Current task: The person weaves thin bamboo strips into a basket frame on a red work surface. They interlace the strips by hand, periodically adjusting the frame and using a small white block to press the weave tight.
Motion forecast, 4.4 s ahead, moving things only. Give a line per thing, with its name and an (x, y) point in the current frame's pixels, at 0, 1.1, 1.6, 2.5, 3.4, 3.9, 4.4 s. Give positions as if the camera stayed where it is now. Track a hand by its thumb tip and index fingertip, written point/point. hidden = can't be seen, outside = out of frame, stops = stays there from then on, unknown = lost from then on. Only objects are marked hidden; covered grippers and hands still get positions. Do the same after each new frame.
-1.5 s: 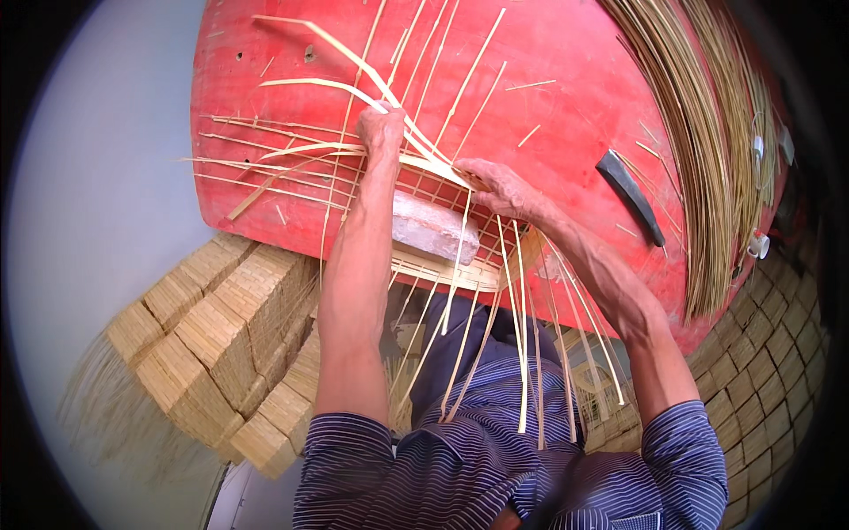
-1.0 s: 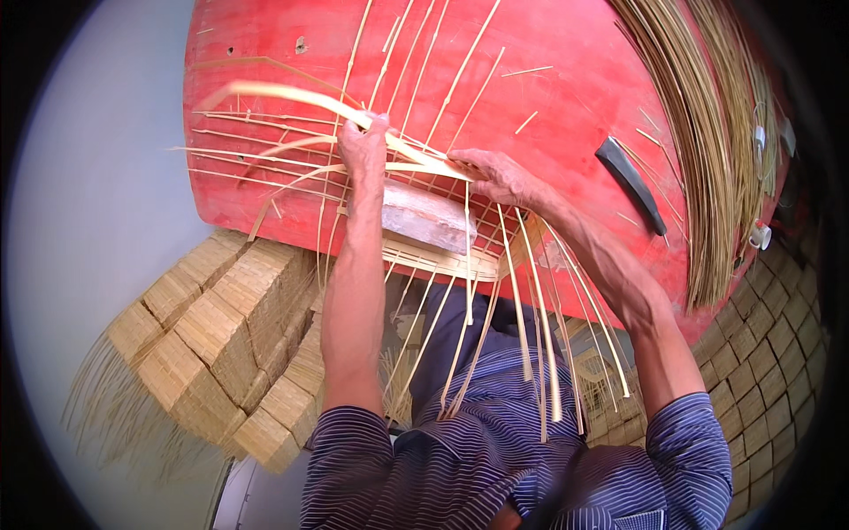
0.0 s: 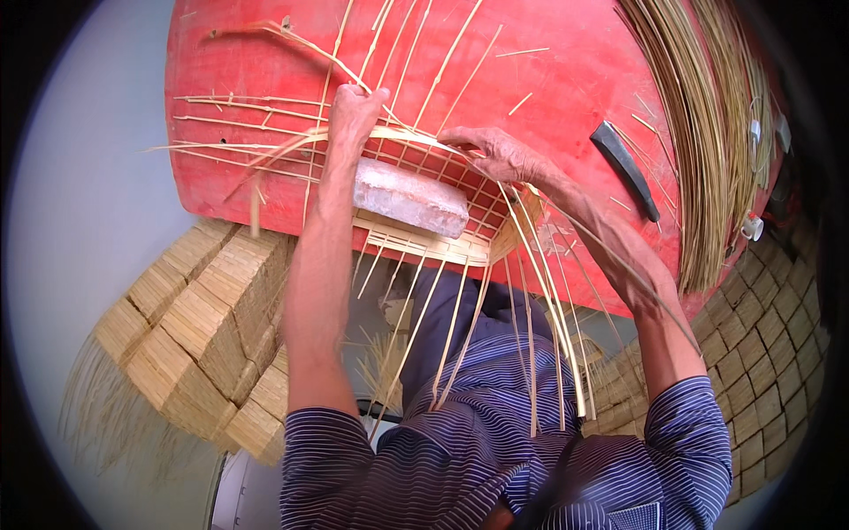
left hand: (382, 97)/(369, 98) (397, 87)/(392, 78) (402, 81)/(398, 80) (451, 140)/(427, 131) (453, 138)/(435, 136) (400, 138)/(386, 126) (362, 120)/(367, 110)
right hand: (474, 163)/(440, 138) (472, 93)/(462, 87) (415, 87)/(405, 96) (445, 124)/(438, 122) (445, 146)/(440, 142) (446, 155)/(438, 146) (437, 155)/(434, 140)

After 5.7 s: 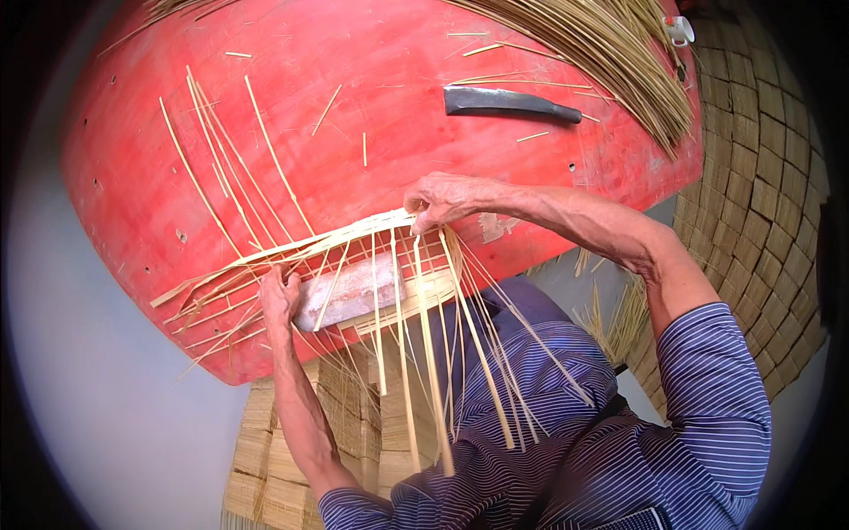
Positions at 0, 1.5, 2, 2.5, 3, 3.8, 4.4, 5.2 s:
partly woven bamboo basket frame: (356, 272) (340, 285) (337, 284) (345, 283) (345, 279) (341, 281) (346, 268) (338, 286)
left hand: (294, 275)/(287, 266) (276, 238)/(264, 235) (313, 258)/(312, 252) (277, 250)/(274, 242) (279, 250)/(270, 254) (280, 257)/(264, 250) (252, 243)/(247, 237) (247, 240)/(237, 241)
right hand: (422, 229)/(420, 215) (271, 221)/(287, 229) (321, 243)/(311, 238) (319, 240)/(323, 229) (321, 236)/(315, 230) (327, 248)/(308, 238) (284, 204)/(288, 194) (270, 243)/(271, 230)

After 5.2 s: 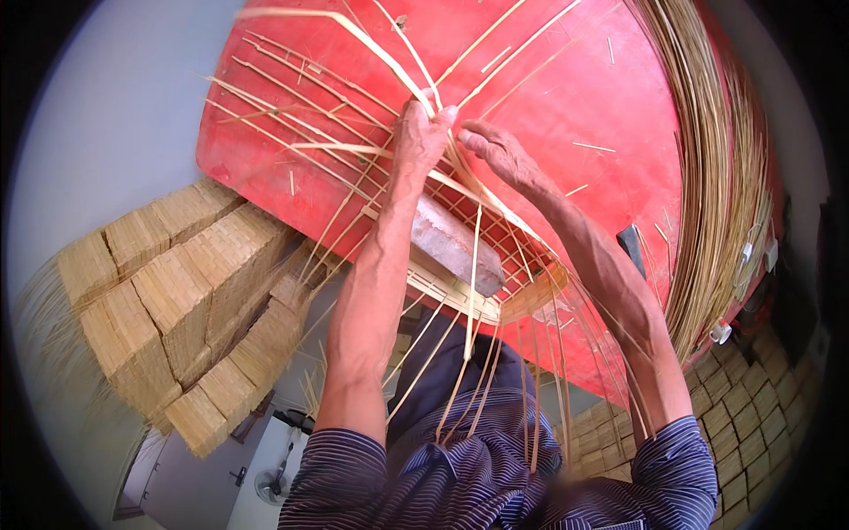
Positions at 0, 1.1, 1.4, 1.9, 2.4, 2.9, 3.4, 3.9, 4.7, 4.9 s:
left hand: (458, 111)/(434, 95) (480, 170)/(469, 159) (481, 172)/(466, 161) (476, 165)/(472, 161) (430, 116)/(423, 114) (441, 126)/(442, 122) (429, 156)/(419, 134) (466, 116)/(433, 103) (466, 102)/(467, 91) (468, 105)/(450, 88)
right hand: (467, 139)/(461, 129) (489, 156)/(485, 159) (486, 161)/(481, 161) (487, 165)/(485, 164) (479, 174)/(480, 170) (476, 174)/(470, 161) (476, 175)/(467, 155) (483, 178)/(464, 162) (495, 93)/(474, 96) (486, 105)/(464, 109)

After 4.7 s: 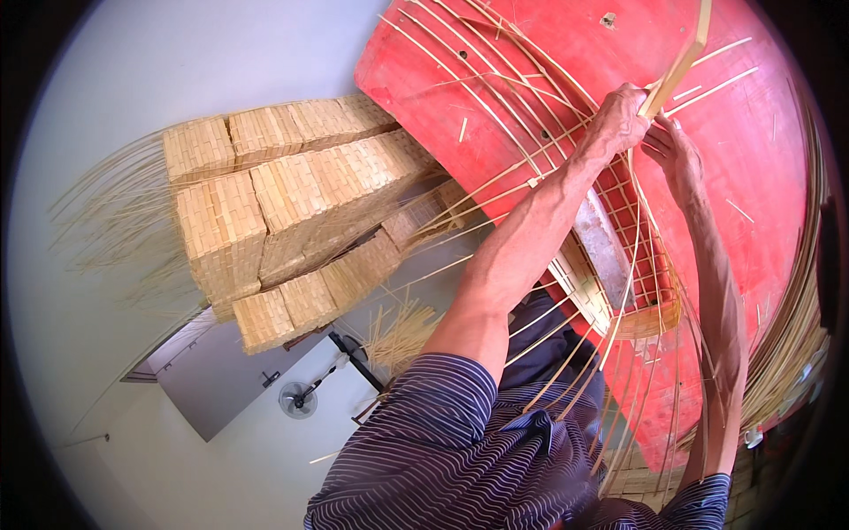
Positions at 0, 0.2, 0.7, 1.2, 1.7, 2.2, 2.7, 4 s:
partly woven bamboo basket frame: (617, 236) (610, 237) (611, 227) (608, 236) (595, 232) (598, 212) (602, 210) (606, 218)
left hand: (651, 121)/(653, 110) (651, 124)/(638, 100) (614, 144)/(619, 134) (624, 113)/(633, 96) (617, 128)/(614, 117) (589, 102)/(590, 77) (584, 105)/(584, 96) (623, 90)/(620, 78)
right hand: (675, 122)/(652, 115) (666, 130)/(642, 124) (635, 159)/(631, 157) (635, 160)/(632, 159) (634, 160)/(632, 160) (616, 178)/(620, 161) (622, 169)/(621, 145) (640, 100)/(625, 95)

